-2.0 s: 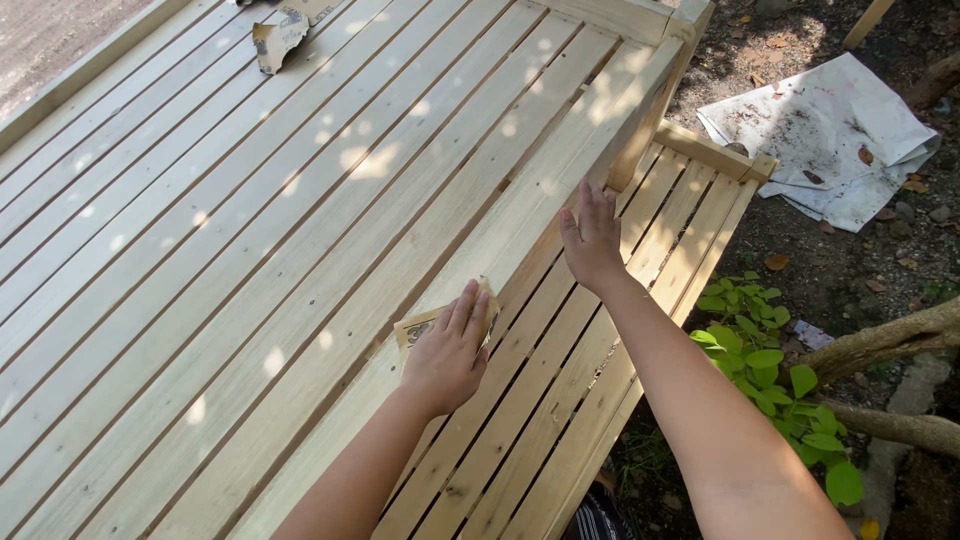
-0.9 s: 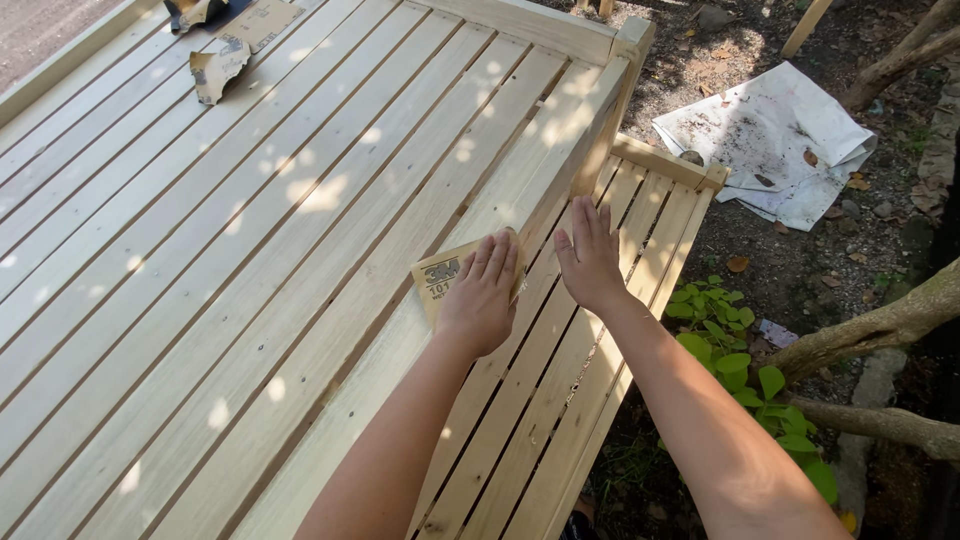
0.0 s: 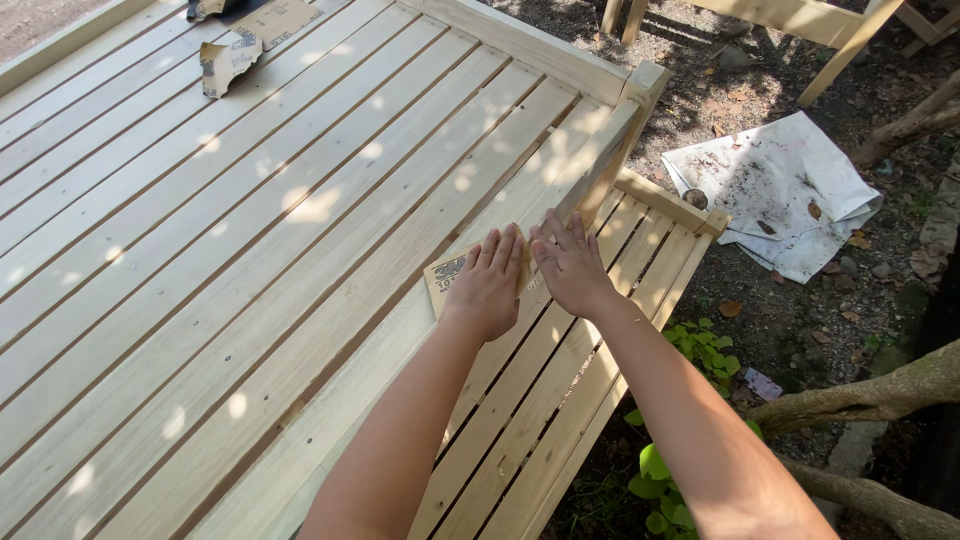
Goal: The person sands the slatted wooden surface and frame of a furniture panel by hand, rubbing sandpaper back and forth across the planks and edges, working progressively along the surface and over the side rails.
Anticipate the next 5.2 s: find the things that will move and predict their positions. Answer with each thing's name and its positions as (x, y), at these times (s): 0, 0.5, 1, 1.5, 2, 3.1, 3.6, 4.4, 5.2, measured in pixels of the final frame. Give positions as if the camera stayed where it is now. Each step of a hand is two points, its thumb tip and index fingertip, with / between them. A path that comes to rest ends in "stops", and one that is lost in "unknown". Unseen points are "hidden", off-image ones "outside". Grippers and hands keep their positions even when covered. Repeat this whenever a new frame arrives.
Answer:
tan sandpaper sheet with black grit: (462, 274) (376, 368) (447, 276) (454, 277) (416, 316) (308, 426) (392, 335) (398, 330) (379, 352)
left hand: (514, 290)/(517, 234) (447, 387)/(435, 328) (506, 292)/(503, 234) (503, 297)/(513, 242) (463, 333)/(477, 275) (356, 463)/(363, 387) (446, 349)/(451, 291) (465, 346)/(452, 294) (438, 376)/(437, 312)
right hand: (536, 249)/(537, 226) (515, 240)/(524, 212) (515, 234)/(519, 208) (519, 227)/(515, 211) (578, 208)/(577, 192) (431, 286)/(443, 253) (526, 246)/(535, 216) (517, 258)/(525, 227) (518, 250)/(530, 222)

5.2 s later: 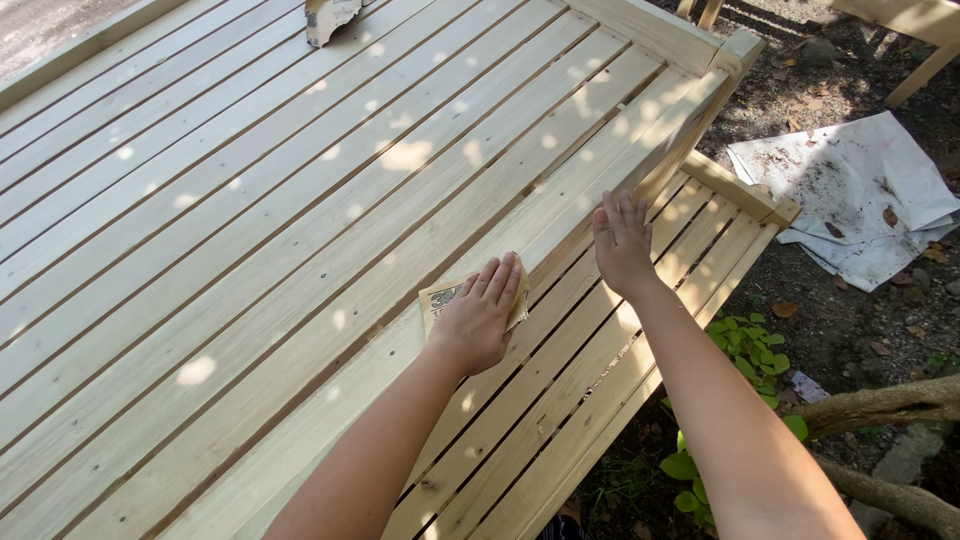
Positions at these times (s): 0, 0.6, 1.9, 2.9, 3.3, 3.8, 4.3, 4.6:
tan sandpaper sheet with black grit: (454, 297) (546, 213) (506, 258) (438, 317) (441, 318) (556, 210) (509, 257) (536, 239)
left hand: (507, 326)/(512, 265) (605, 232)/(605, 181) (558, 283)/(565, 228) (498, 349)/(498, 291) (504, 346)/(505, 287) (622, 224)/(616, 177) (517, 273)/(517, 246) (543, 249)/(541, 219)
right hand: (596, 214)/(607, 189) (650, 193)/(657, 171) (632, 205)/(640, 183) (617, 239)/(626, 217) (615, 245)/(624, 224) (652, 183)/(654, 162) (600, 178)/(608, 155) (580, 186)/(592, 163)

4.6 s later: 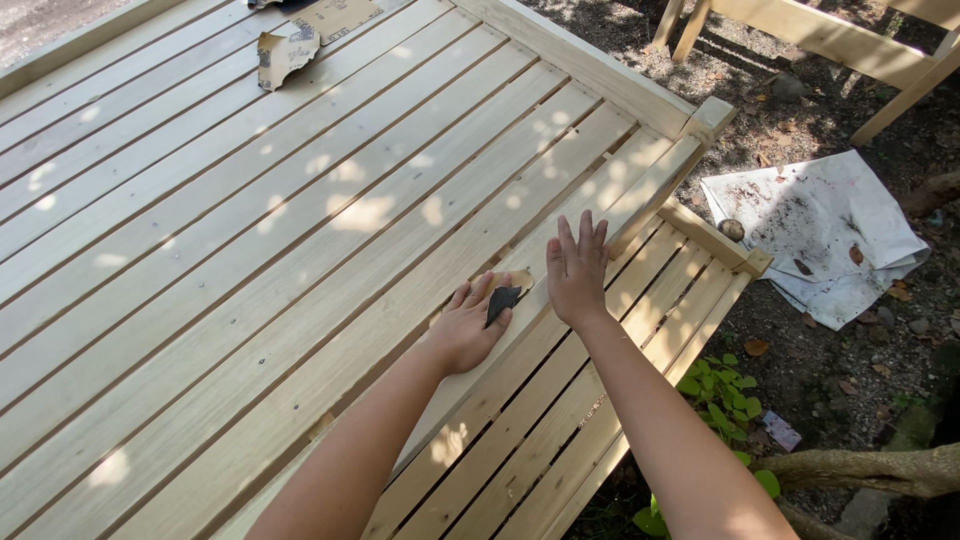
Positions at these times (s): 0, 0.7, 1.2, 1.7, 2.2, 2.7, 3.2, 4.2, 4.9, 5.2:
tan sandpaper sheet with black grit: (502, 299) (442, 224) (485, 254) (461, 300) (470, 302) (489, 281) (481, 279) (490, 264) (480, 271) (473, 293)
left hand: (509, 312)/(508, 276) (439, 262)/(436, 204) (536, 287)/(546, 254) (506, 330)/(516, 297) (514, 330)/(525, 307) (540, 290)/(547, 266) (532, 298)/(543, 268) (547, 285)/(555, 247) (534, 299)/(545, 265) (523, 314)/(539, 288)
right hand: (549, 244)/(562, 217) (559, 233)/(579, 213) (562, 241)/(579, 217) (566, 236)/(584, 216) (566, 233)/(585, 213) (562, 232)/(583, 212) stops

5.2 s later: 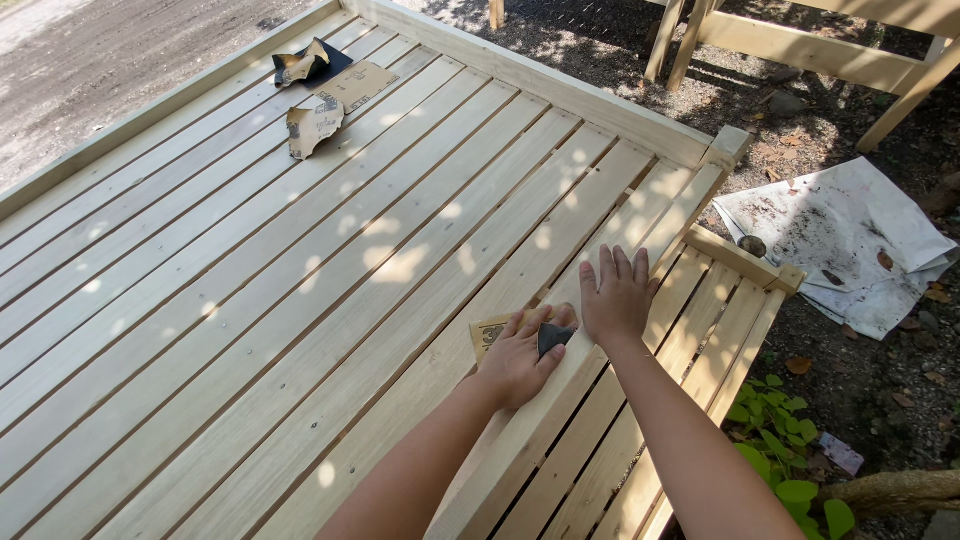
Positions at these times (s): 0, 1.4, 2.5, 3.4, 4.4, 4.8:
tan sandpaper sheet with black grit: (507, 333) (528, 302) (478, 382) (559, 300) (497, 346) (501, 347)
left hand: (561, 350)/(573, 323) (588, 311)/(591, 291) (526, 405)/(538, 374) (588, 317)/(594, 284) (546, 367)/(561, 346) (554, 367)/(563, 338)

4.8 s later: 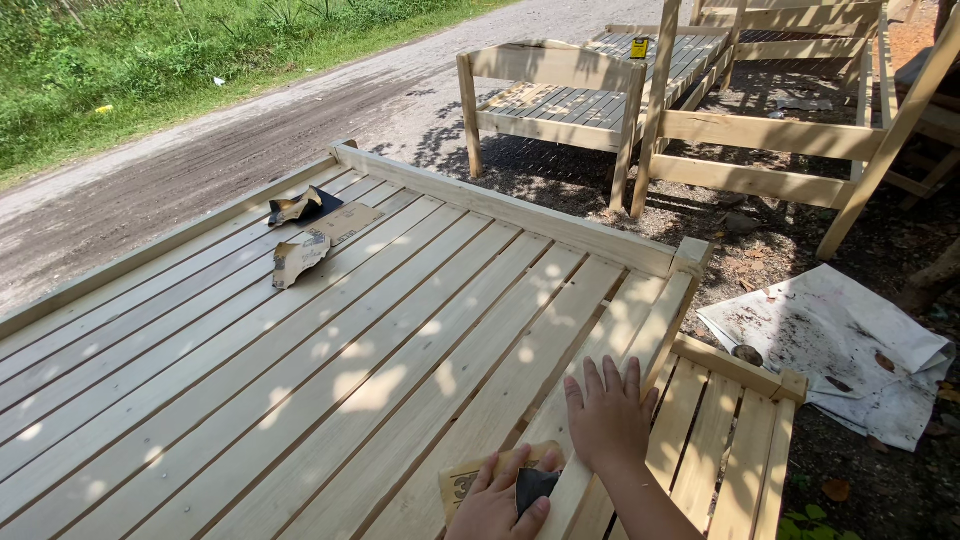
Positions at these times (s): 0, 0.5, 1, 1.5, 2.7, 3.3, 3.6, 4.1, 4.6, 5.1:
tan sandpaper sheet with black grit: (487, 480) (500, 453) (506, 433) (500, 461) (527, 473) (532, 457) (515, 486) (538, 450) (544, 438) (546, 431)
left hand: (548, 501)/(557, 464) (564, 464)/(566, 435) (569, 446)/(561, 403) (547, 485)/(556, 450) (544, 447)/(551, 420) (547, 440)/(551, 438) (548, 443)/(551, 439) (565, 422)/(566, 417) (568, 439)/(578, 441) (563, 432)/(585, 449)
right hand: (570, 381)/(592, 358) (568, 385)/(589, 360) (570, 390)/(589, 366) (568, 392)/(588, 369) (578, 390)/(590, 361) (581, 395)/(581, 362) (591, 388)/(590, 360) (587, 378)/(587, 353) (587, 391)/(587, 360) (591, 386)/(591, 358)

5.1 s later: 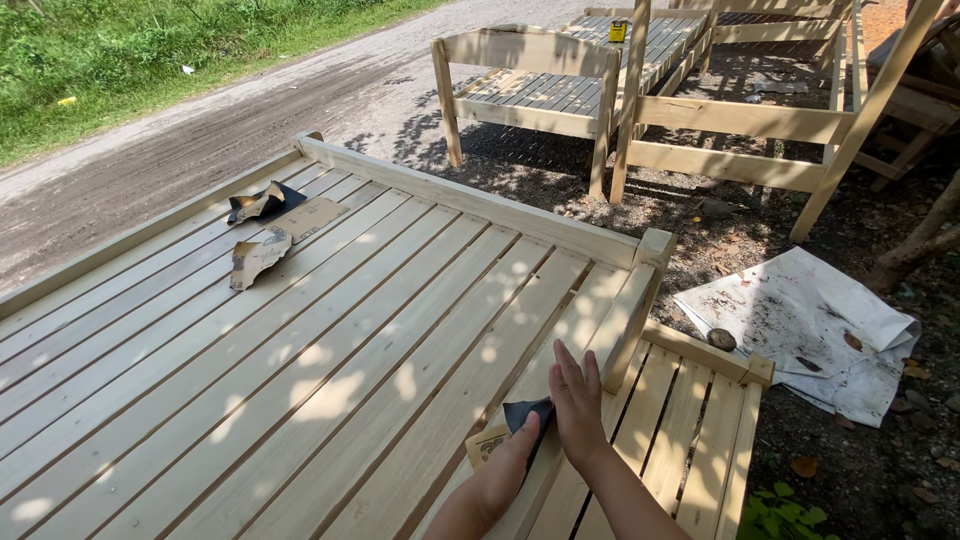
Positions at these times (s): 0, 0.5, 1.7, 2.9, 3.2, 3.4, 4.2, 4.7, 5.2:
tan sandpaper sheet with black grit: (513, 424) (506, 442) (352, 409) (468, 419) (443, 477) (472, 413) (475, 428) (480, 410) (485, 404)
left hand: (529, 425)/(552, 440) (516, 424)/(530, 431) (368, 423)/(353, 393) (526, 450)/(523, 409) (493, 511)/(502, 467) (533, 436)/(529, 394) (531, 448)/(538, 416) (539, 429)/(539, 397) (540, 421)/(541, 390)
right hand: (558, 378)/(559, 349) (550, 380)/(553, 349) (547, 377)/(555, 347) (526, 389)/(546, 355) (525, 386)/(548, 359) (528, 380)/(551, 356) (529, 382)/(552, 358) stops

